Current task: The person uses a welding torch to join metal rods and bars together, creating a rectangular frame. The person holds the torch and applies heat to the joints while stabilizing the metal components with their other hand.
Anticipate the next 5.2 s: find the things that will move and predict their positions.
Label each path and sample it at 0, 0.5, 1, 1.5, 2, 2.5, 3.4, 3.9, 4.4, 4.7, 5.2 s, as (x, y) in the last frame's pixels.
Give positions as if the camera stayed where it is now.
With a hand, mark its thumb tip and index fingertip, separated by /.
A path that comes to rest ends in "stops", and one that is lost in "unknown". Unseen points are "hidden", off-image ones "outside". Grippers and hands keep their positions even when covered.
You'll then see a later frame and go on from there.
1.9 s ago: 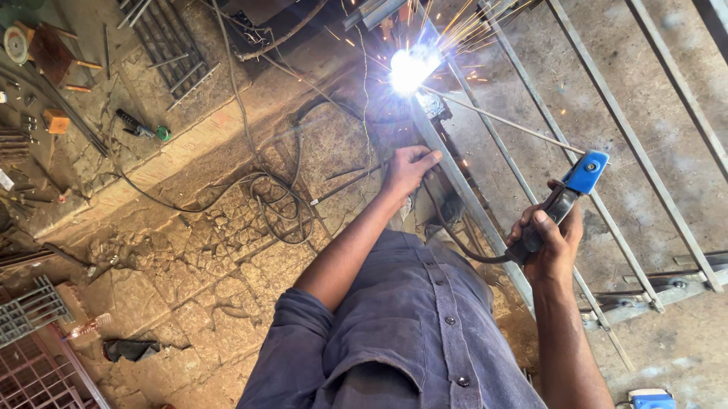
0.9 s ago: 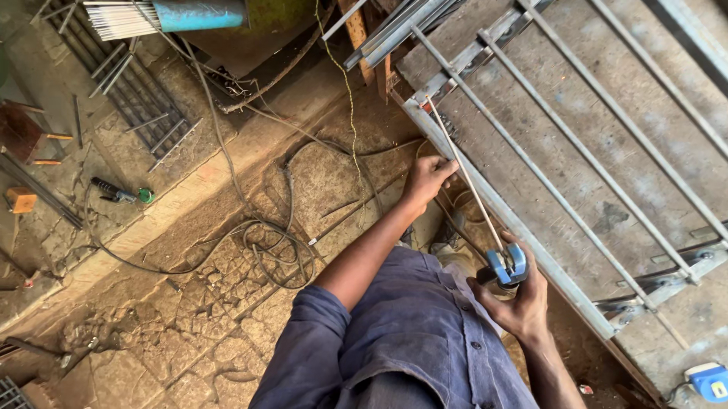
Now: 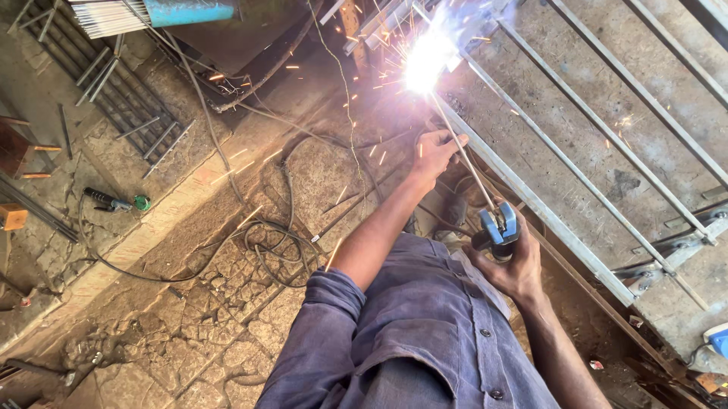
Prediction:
blue and black welding electrode holder with rod: (497, 231) (496, 229) (504, 233) (501, 231) (500, 229) (505, 231) (502, 229) (512, 232) (672, 264) outside outside
dark grey welding cable: (445, 224) (447, 221) (451, 228) (449, 225) (448, 225) (451, 226) (451, 225) (459, 226) (504, 258) (568, 275) (689, 273)
left hand: (466, 139)/(462, 148) (464, 138)/(462, 147) (465, 139)/(462, 148) (465, 138)/(462, 147) (465, 138)/(462, 146) (462, 140)/(462, 147) (464, 139)/(463, 145) (463, 139)/(462, 149) (478, 249)/(498, 240) (495, 241)/(491, 246) (585, 215)/(561, 203)
right hand: (467, 249)/(498, 200) (466, 248)/(499, 198) (471, 249)/(506, 200) (470, 249)/(501, 200) (468, 247)/(500, 197) (472, 248)/(507, 200) (470, 248)/(503, 198) (478, 249)/(516, 200) (694, 288)/(660, 227) outside outside

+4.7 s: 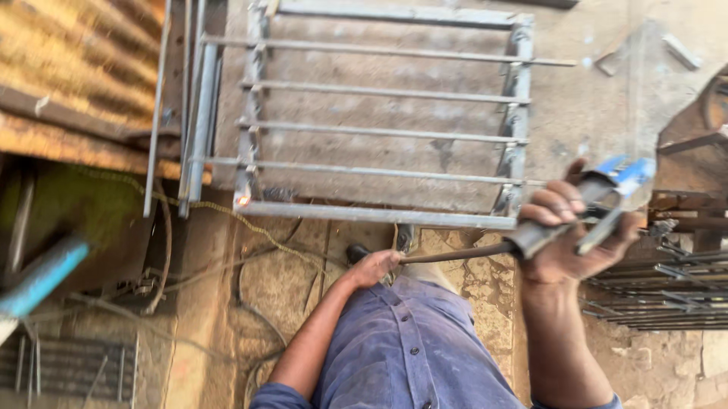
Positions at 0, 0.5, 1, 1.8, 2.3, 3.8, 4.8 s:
blue and black welding electrode holder with rod: (582, 201) outside (633, 145) (613, 119) (614, 118) (617, 114) (615, 111)
dark grey welding cable: (446, 256) (497, 202) (505, 164) (500, 169) (498, 166) stops
left hand: (399, 259)/(405, 259) (405, 216)/(388, 219) (441, 139)/(441, 102) (432, 143)/(426, 136) stops
right hand: (630, 224)/(581, 183) outside (588, 156)/(629, 135) (577, 141)/(609, 118) stops

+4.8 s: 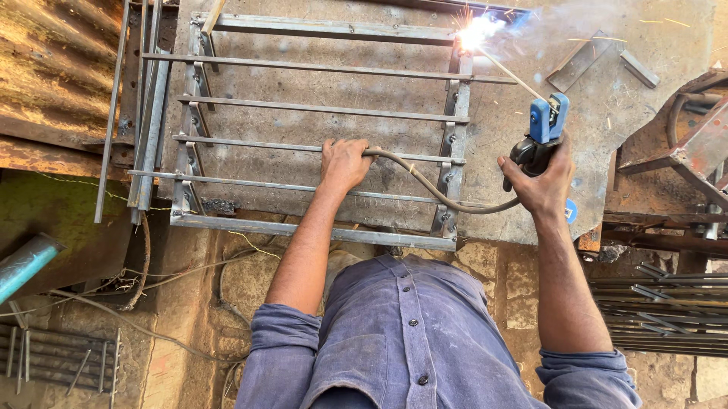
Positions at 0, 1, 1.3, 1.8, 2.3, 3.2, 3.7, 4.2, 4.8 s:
blue and black welding electrode holder with rod: (541, 134) (540, 136) (540, 135) (543, 136) (540, 138) (595, 182) (564, 277) (472, 407) outside
dark grey welding cable: (428, 185) (426, 183) (425, 183) (426, 183) (424, 183) (432, 189) (410, 219) (364, 268) (383, 318)
left hand: (374, 157)/(367, 153) (375, 156)/(366, 153) (375, 157)/(367, 154) (374, 158)/(368, 153) (375, 158)/(367, 154) (373, 157)/(366, 154) (368, 169)/(378, 139) (369, 190)/(374, 176) (331, 231)/(333, 227)
right hand: (503, 159)/(537, 138) (502, 160)/(537, 138) (502, 160)/(536, 137) (504, 159)/(541, 135) (502, 160)/(536, 137) (545, 187)/(595, 165) (521, 265)/(568, 259) (435, 385)/(486, 388) outside

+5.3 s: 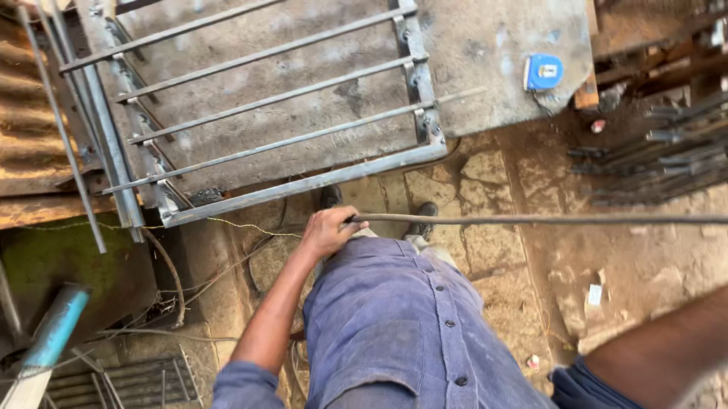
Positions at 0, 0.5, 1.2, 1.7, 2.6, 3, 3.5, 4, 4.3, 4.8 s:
blue and black welding electrode holder with rod: (601, 293) (619, 290) (288, 202) (295, 181) (293, 168) (295, 170) (285, 177) (296, 177) (296, 175) (289, 177)
dark grey welding cable: (500, 219) (415, 217) (342, 147) (341, 142) stops
left hand: (366, 224)/(354, 222) (303, 161)/(302, 148) (319, 138)/(314, 129) (318, 141)/(312, 135) stops

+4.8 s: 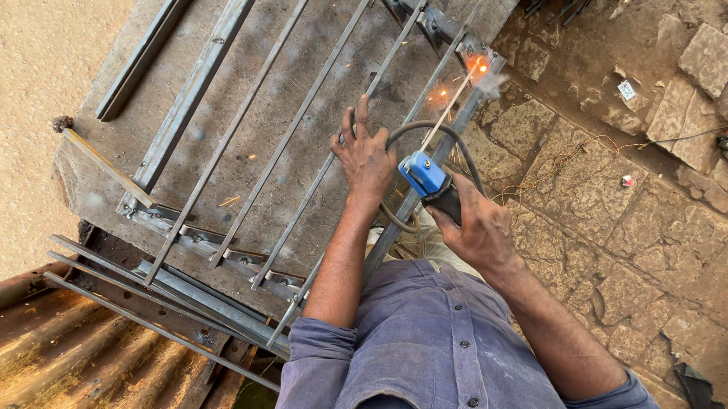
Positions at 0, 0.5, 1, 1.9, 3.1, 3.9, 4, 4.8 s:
blue and black welding electrode holder with rod: (432, 186) (437, 181) (435, 181) (440, 182) (623, 171) (567, 164) (565, 165) (571, 165)
dark grey welding cable: (432, 124) (433, 125) (432, 125) (434, 124) (470, 155) (464, 136) stops
left hand: (399, 144)/(387, 146) (393, 146)/(387, 146) (398, 141)/(389, 142) (399, 142)/(387, 143) (399, 141)/(381, 142) (399, 136)/(370, 137) stops
right hand: (431, 213)/(454, 175) (434, 208)/(458, 171) (432, 206)/(454, 169) (437, 206)/(460, 168) (576, 189)/(605, 166) (536, 185)/(565, 149) stops

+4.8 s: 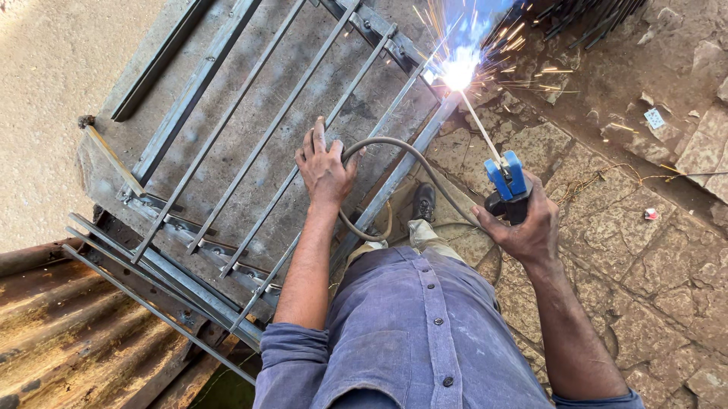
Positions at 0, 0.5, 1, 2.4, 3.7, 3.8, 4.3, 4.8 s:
blue and black welding electrode holder with rod: (508, 190) (515, 188) (513, 187) outside outside outside outside outside
dark grey welding cable: (416, 155) (417, 154) (417, 153) (477, 145) (501, 23) (521, 1) outside outside
left hand: (363, 150)/(339, 150) (361, 152)/(341, 154) (363, 153)/(340, 152) (354, 143)/(334, 149) (449, 137)/(445, 155) (477, 111)/(470, 129) (507, 42)/(508, 60) (529, 71)/(544, 71)
right hand: (475, 209)/(506, 174) (481, 206)/(510, 177) (478, 208)/(510, 172) outside outside outside outside outside

